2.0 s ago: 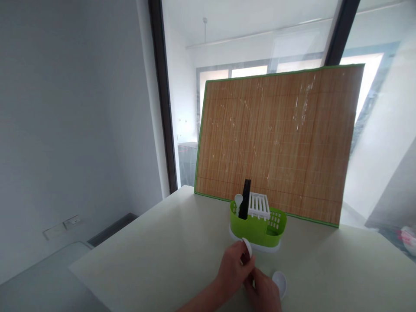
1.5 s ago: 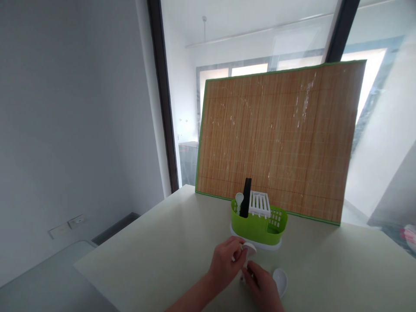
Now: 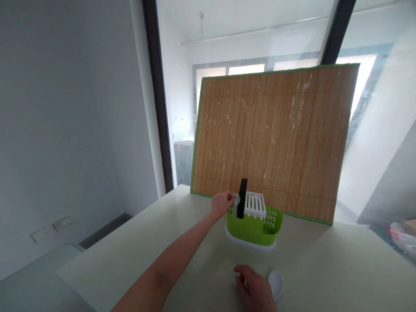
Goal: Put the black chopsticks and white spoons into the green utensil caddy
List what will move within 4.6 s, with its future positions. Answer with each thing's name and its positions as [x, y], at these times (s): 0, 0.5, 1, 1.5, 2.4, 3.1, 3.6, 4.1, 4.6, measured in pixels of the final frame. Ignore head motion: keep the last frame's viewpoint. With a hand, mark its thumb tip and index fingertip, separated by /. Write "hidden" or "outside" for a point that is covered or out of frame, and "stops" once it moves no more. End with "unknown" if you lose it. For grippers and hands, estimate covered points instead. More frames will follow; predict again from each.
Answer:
white plastic spoon: [276, 284] [276, 284] [276, 284] [277, 282] [242, 252] [228, 197] [234, 199] stops
left hand: [233, 197]/[231, 199] [231, 199]/[230, 193] [259, 268]/[260, 254] [273, 279]/[267, 278] [241, 245]/[239, 240] [221, 190]/[219, 191] [231, 192]/[229, 196] [231, 198]/[230, 199] [231, 201]/[230, 194]
right hand: [239, 278]/[234, 272] [240, 277]/[234, 273] [244, 282]/[239, 276] [244, 283]/[238, 276] [238, 275]/[240, 283] [239, 275]/[237, 266] [238, 281]/[234, 275] [238, 282]/[233, 279] [238, 282]/[233, 280]

